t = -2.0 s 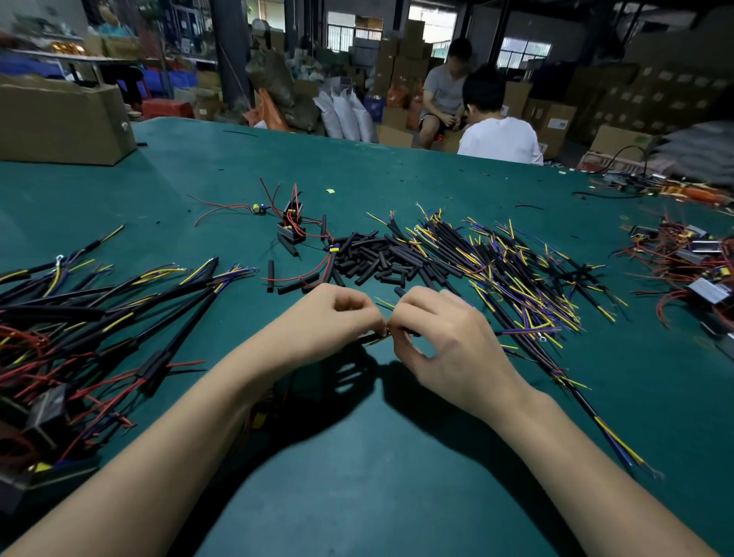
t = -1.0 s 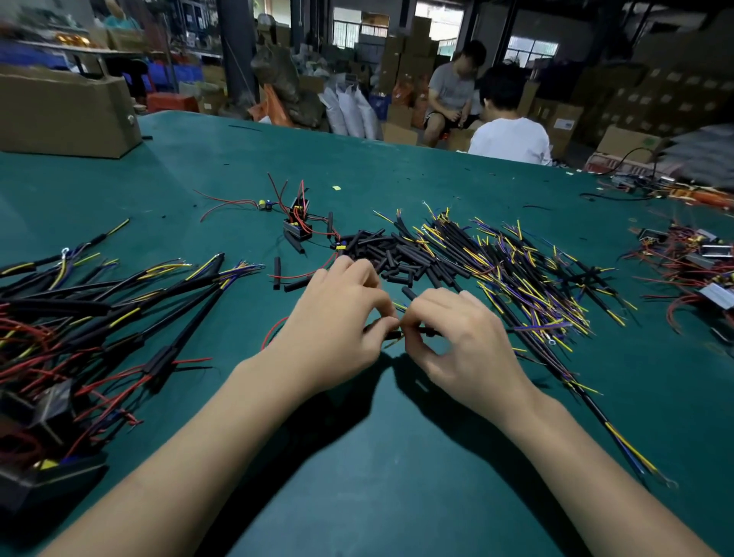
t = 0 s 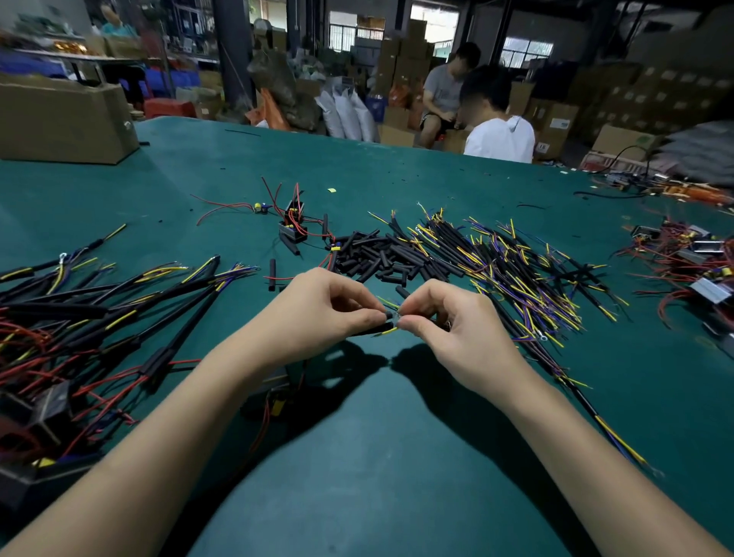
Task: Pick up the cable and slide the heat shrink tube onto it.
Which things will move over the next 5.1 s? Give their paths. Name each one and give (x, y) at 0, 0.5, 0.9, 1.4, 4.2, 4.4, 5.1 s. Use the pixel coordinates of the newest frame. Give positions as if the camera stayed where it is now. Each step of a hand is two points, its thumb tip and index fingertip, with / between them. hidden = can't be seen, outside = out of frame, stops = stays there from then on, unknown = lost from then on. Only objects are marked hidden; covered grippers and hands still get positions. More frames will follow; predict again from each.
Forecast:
black driver module with red wires: (271, 393) (272, 400) (264, 402) (266, 406) (13, 421) stops
black sleeved cable with yellow and purple leads: (440, 325) (437, 328) (444, 335) (445, 325) (191, 304) stops
silver and black driver module with red wires: (294, 217) (294, 217) (294, 217) (294, 217) hidden hidden (365, 309)
left hand: (390, 317)/(388, 321) (389, 324)/(398, 324) (388, 318)/(392, 319) (395, 315)/(402, 313) unknown
right hand: (395, 317)/(399, 317) (393, 327)/(409, 308) (401, 337)/(405, 313) (402, 323)/(403, 325) unknown

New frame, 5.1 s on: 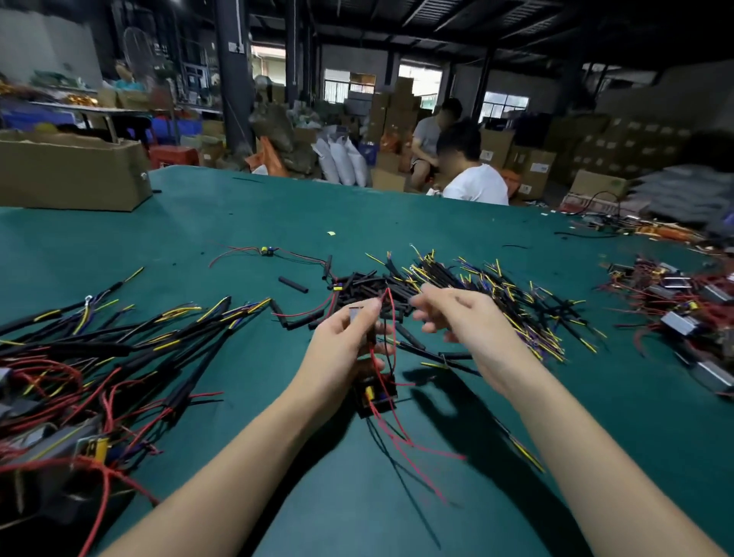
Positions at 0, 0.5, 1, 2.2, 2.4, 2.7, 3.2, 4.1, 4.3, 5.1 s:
silver and black driver module with red wires: (367, 345) (368, 348) (374, 353) (359, 386) (358, 384) (359, 380) (359, 387) (347, 402) (342, 401) (339, 409)
left hand: (378, 303)/(388, 310) (387, 313)/(391, 303) (411, 318)/(409, 315) (369, 311)/(383, 334) (359, 303)/(368, 326) (365, 299)/(377, 314) (378, 304)/(395, 311) (398, 360)/(399, 380) (395, 352)/(395, 373) (384, 336)/(382, 352)
right hand: (422, 288)/(411, 306) (402, 306)/(388, 300) (397, 310)/(399, 309) (408, 341)/(409, 345) (409, 331)/(408, 336) (412, 331)/(413, 337) (402, 340)/(403, 344) (409, 358)/(406, 365) (417, 340)/(410, 337) (394, 286)/(393, 285)

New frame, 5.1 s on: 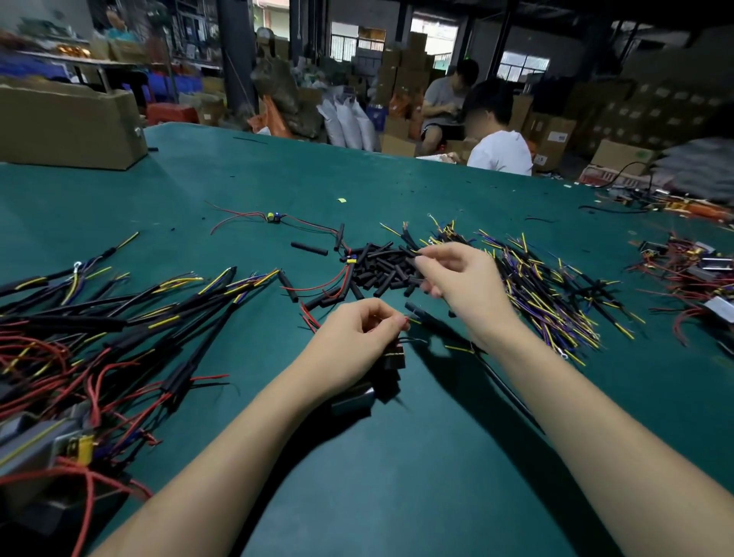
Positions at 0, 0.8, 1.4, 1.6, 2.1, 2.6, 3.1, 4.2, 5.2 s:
silver and black driver module with red wires: (356, 393) (354, 397) (353, 395) (351, 395) (365, 398) (379, 389) (383, 382) (376, 393) (354, 412)
short black heat shrink tube: (414, 262) (426, 310) (413, 319) (409, 326) (430, 306) (437, 298) (439, 301) (427, 319) hidden
left hand: (407, 316)/(404, 333) (412, 321)/(412, 336) (382, 318)/(400, 326) (390, 326)/(395, 330) (410, 317)/(422, 340) (410, 313)/(431, 330) (427, 316)/(437, 325) (425, 318)/(413, 334) (404, 331)/(399, 340)
right hand: (418, 260)/(416, 259) (430, 302)/(439, 301) (414, 316)/(416, 310) (408, 326)/(405, 321) (429, 304)/(430, 300) (437, 305)/(428, 300) (430, 303)/(432, 306) (434, 313)/(436, 319) (425, 301)/(421, 312)

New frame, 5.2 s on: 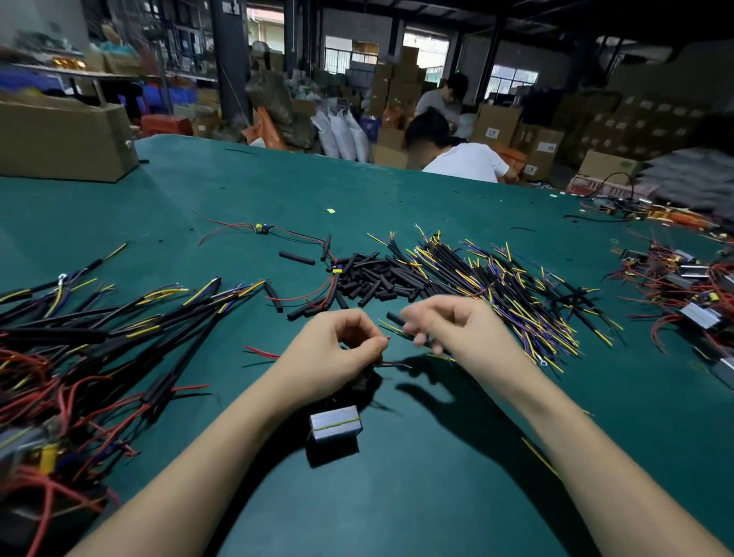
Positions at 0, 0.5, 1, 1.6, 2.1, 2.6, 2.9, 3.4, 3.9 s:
silver and black driver module with red wires: (336, 421) (343, 403) stops
short black heat shrink tube: hidden hidden hidden (410, 305) (405, 333) (397, 334) (391, 329) (369, 343) (385, 343)
left hand: (385, 341)/(380, 350) (358, 306)/(359, 316) (368, 315)/(375, 310) (379, 316)/(361, 320) (386, 316)/(368, 321) (388, 319)/(370, 324) (384, 319)/(368, 325) (377, 317)/(375, 327) (381, 338)/(369, 332)
right hand: (406, 312)/(401, 322) (381, 286)/(383, 289) (405, 289)/(406, 295) (421, 292)/(421, 291) (417, 328)/(413, 325) (409, 328)/(405, 327) (400, 329)/(397, 324) (380, 344)/(373, 336) (398, 335)/(397, 346)

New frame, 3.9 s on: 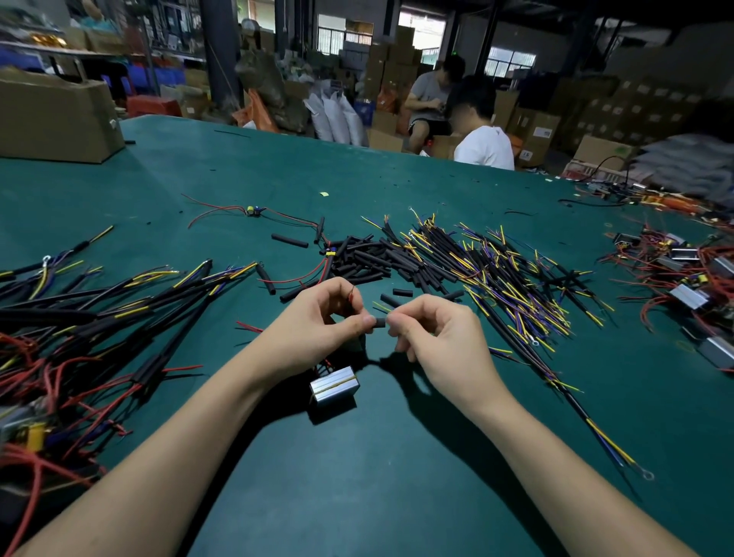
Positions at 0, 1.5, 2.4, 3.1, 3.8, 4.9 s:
short black heat shrink tube: (377, 323) hidden hidden hidden hidden (366, 334)
black sleeved cable with yellow and purple leads: hidden (528, 333) (497, 297) (442, 339) (418, 368) (438, 369)
left hand: (373, 318)/(361, 312) (376, 322)/(365, 334) (374, 319)/(368, 329) (361, 300)/(369, 302) (367, 301)/(368, 313) (369, 316)/(369, 323)
right hand: (390, 315)/(389, 326) (520, 282)/(511, 285) (472, 285)/(472, 294) (448, 348)/(451, 363) (362, 326)/(372, 341) (387, 314)/(387, 316)

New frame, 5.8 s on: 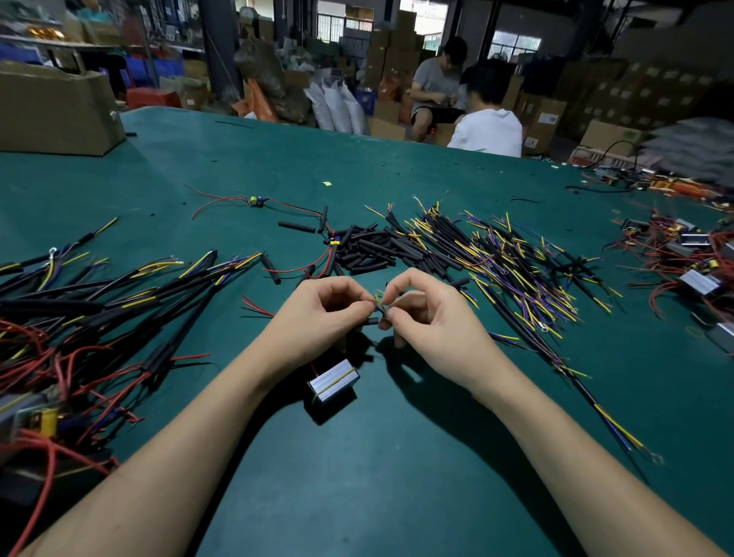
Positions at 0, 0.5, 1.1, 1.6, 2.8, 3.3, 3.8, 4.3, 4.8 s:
silver and black driver module with red wires: (334, 380) (334, 381) (331, 383) (332, 384) (331, 383) (327, 383) (328, 386) (323, 389) (319, 390)
black sleeved cable with yellow and purple leads: (430, 350) (426, 351) (429, 352) (442, 360) (427, 353) (424, 344) (427, 352) (438, 362) (433, 352)
left hand: (375, 303)/(376, 313) (380, 296)/(376, 306) (375, 299)/(371, 310) (372, 296)/(374, 306) (372, 305)/(368, 315) (380, 300)/(373, 310) (379, 310)/(380, 323) (385, 322)/(380, 316) (384, 314)/(379, 323)
right hand: (387, 311)/(385, 307) (386, 310)/(386, 306) (388, 306)/(373, 306) (389, 304)/(392, 315) (382, 314)/(386, 322) (393, 309)/(396, 313) (397, 311)/(392, 312) (392, 319)/(394, 326) (399, 308)/(399, 317)

